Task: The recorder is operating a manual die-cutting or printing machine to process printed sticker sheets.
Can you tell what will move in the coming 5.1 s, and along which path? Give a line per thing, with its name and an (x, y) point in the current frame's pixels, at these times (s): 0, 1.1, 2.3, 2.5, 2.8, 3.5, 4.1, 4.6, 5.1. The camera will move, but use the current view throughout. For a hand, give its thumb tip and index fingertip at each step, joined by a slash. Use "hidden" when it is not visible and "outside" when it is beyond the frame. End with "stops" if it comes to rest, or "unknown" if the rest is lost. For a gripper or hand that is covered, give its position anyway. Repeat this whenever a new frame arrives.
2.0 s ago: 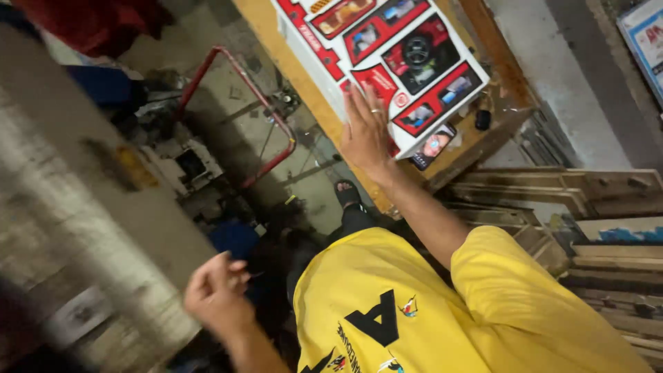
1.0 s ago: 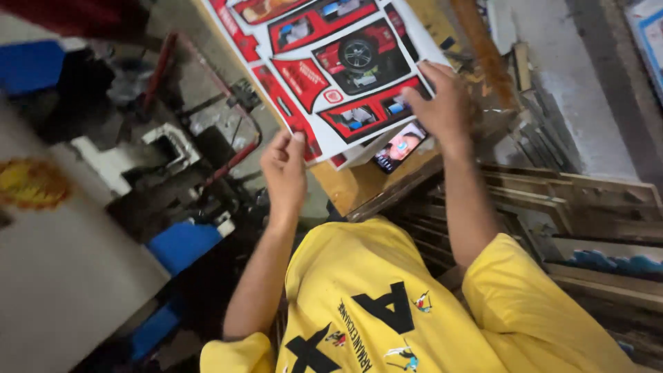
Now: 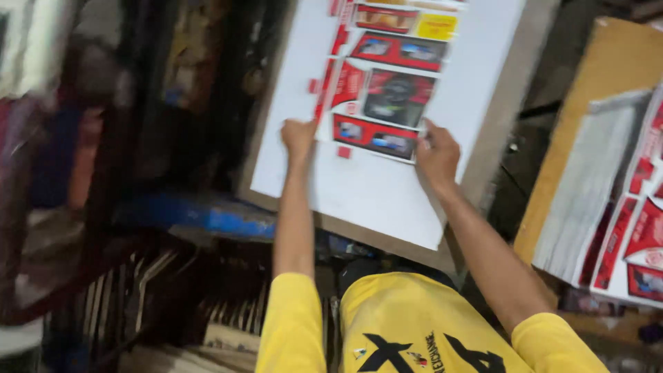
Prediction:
red car sticker sheet: (394, 57) hidden outside hidden hidden hidden hidden hidden hidden
red car sticker sheet: (642, 212) outside (435, 73) (411, 69) (536, 65) stops
red car sticker sheet: hidden hidden (648, 206) (648, 206) (648, 206) outside (643, 171) (436, 57) (381, 59)
left hand: (311, 123)/(305, 132) (597, 284)/(588, 293) (348, 116)/(347, 124) (324, 126)/(317, 135) (334, 152)/(329, 147) (611, 279)/(616, 282) (635, 249)/(646, 240) (357, 123)/(356, 130) (318, 137)/(313, 140)
right hand: (422, 140)/(431, 119) (610, 261)/(633, 243) (445, 131)/(461, 113) (438, 139)/(443, 118) (552, 187)/(554, 172) (636, 260)/(649, 242) (647, 256)/(640, 240) (458, 140)/(468, 120) (492, 164)/(495, 149)

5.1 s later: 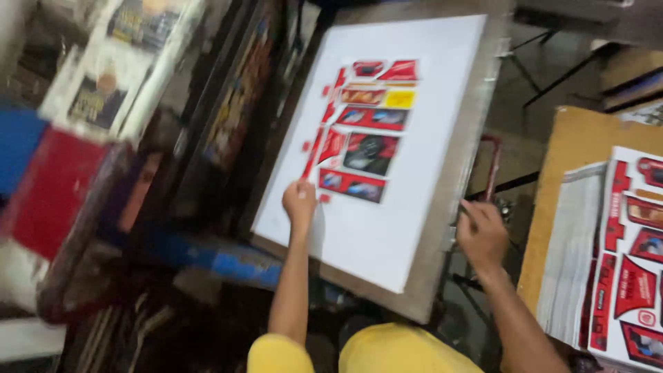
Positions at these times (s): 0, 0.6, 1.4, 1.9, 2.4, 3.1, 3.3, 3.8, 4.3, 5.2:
red car sticker sheet: (368, 124) hidden hidden hidden hidden hidden hidden outside outside hidden
red car sticker sheet: (634, 254) (646, 259) (627, 226) (428, 118) (379, 129) hidden hidden hidden outside outside
red car sticker sheet: hidden hidden outside outside outside (646, 254) (639, 246) (638, 233) (457, 114) outside
left hand: (309, 186)/(305, 189) outside (651, 324)/(655, 314) (359, 187)/(362, 194) (312, 183)/(302, 189) (565, 329)/(564, 331) (609, 345)/(612, 347) (656, 321)/(644, 321) (382, 197)/(386, 209) (515, 319)/(560, 263)
right hand: (464, 213)/(464, 198) (606, 321)/(626, 293) outside (463, 199)/(465, 180) (428, 200)/(429, 184) (607, 315)/(631, 289) (620, 315)/(620, 304) outside (500, 213)/(503, 190) (568, 257)/(585, 245)

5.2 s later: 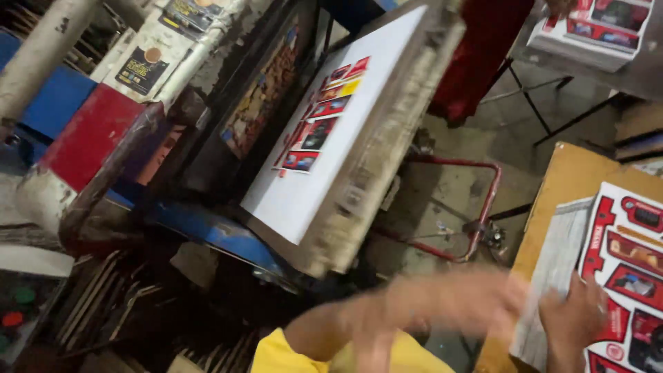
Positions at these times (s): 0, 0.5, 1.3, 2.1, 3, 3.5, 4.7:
red car sticker sheet: (627, 280) outside (634, 288) (357, 123) hidden hidden (595, 26)
red car sticker sheet: hidden hidden (651, 292) (651, 292) (630, 294) (629, 304) (360, 136)
left hand: (449, 283)/(495, 243) outside (565, 319)/(562, 325) (318, 176)/(313, 187) outside (623, 355)/(625, 360) (296, 177)/(290, 178)
right hand: (544, 285)/(562, 274) (577, 342)/(598, 324) (618, 363)/(598, 351) (398, 204)/(405, 185) (570, 338)/(587, 321) outside (424, 211)/(424, 202)

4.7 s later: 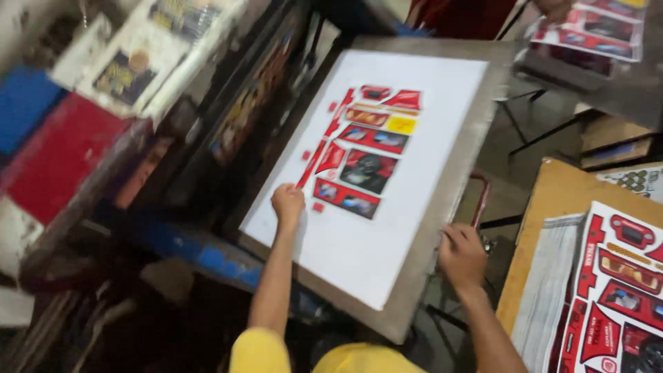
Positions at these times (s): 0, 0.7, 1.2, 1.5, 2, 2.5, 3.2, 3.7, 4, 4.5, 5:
red car sticker sheet: (363, 145) hidden hidden hidden (589, 24) (589, 24) (589, 24) (589, 24) (589, 24) (589, 24) hidden
red car sticker sheet: (620, 300) outside outside outside (399, 157) (359, 146) hidden hidden hidden (598, 33) (598, 33)
red car sticker sheet: hidden hidden hidden (635, 299) (635, 299) (635, 299) (621, 303) (622, 303) (553, 248) (404, 152) (592, 33)
left hand: (300, 192)/(293, 192) outside outside (592, 342)/(600, 332) (344, 183)/(342, 192) (306, 192)/(296, 189) outside outside (561, 324)/(571, 316) (341, 181)/(338, 189) (356, 198)/(352, 194)
right hand: (444, 234)/(445, 225) (578, 353)/(593, 338) outside (615, 368)/(600, 347) (421, 215)/(432, 199) (471, 248)/(481, 226) (579, 348)/(586, 337) outside (595, 346)/(573, 333) (422, 207)/(433, 192) (487, 255)/(490, 238)

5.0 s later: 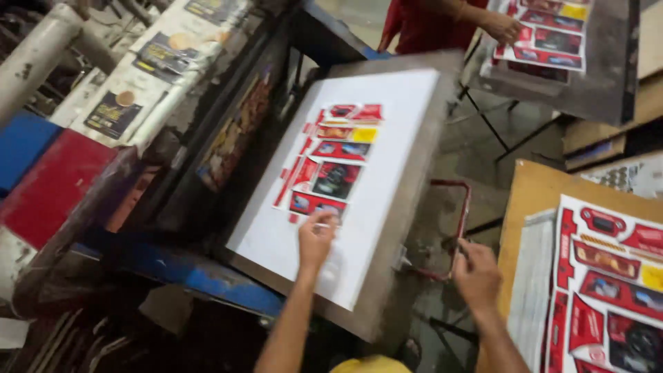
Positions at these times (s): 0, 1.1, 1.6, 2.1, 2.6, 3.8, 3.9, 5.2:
red car sticker sheet: (611, 290) (641, 311) (495, 193) (363, 164) (583, 59) stops
red car sticker sheet: hidden hidden (620, 298) (620, 298) (620, 298) (557, 265) (547, 254) (530, 51)
red car sticker sheet: hidden hidden hidden hidden hidden (657, 321) (657, 321) (637, 308)
left hand: (331, 211)/(328, 208) (604, 366)/outside (437, 266)/(445, 274) (309, 196)/(307, 200) (322, 236)/(325, 239) (575, 327)/(583, 317) (555, 320)/(565, 310) (428, 303)/(431, 305)
right hand: (461, 256)/(461, 239) outside (539, 292)/(526, 274) (382, 224)/(391, 207) (514, 286)/(523, 271) outside/(602, 359) (587, 354)/(576, 343) (547, 316)/(578, 299)

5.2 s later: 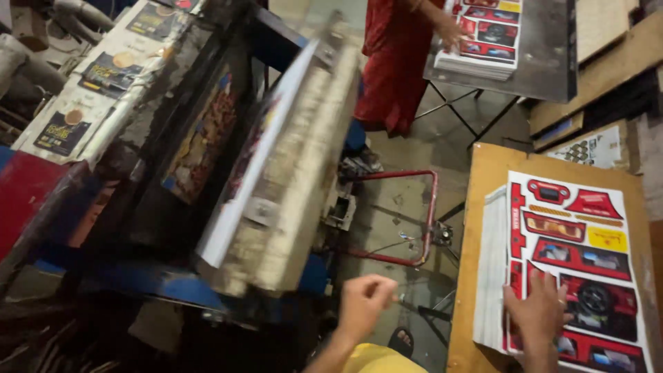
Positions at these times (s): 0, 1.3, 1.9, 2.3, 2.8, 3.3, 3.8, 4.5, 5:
red car sticker sheet: (572, 264) (442, 213) (302, 159) (261, 152) stops
red car sticker sheet: hidden (568, 262) (568, 262) (568, 262) (563, 263) (554, 261) (443, 167) (324, 163) hidden
left hand: (383, 281)/(386, 283) (399, 252)/(404, 244) (268, 199)/(267, 202) (268, 223)/(268, 227) (487, 348)/(485, 350) (535, 320)/(537, 330) (379, 246)/(387, 251) (261, 206)/(255, 212) (388, 281)/(391, 284)
right hand: (503, 284)/(528, 265) (485, 259)/(469, 252) (337, 214)/(342, 194) (436, 245)/(438, 231) (505, 310)/(521, 286) (585, 342)/(615, 332) (486, 257)/(475, 249) (341, 211)/(340, 197) (504, 294)/(532, 278)

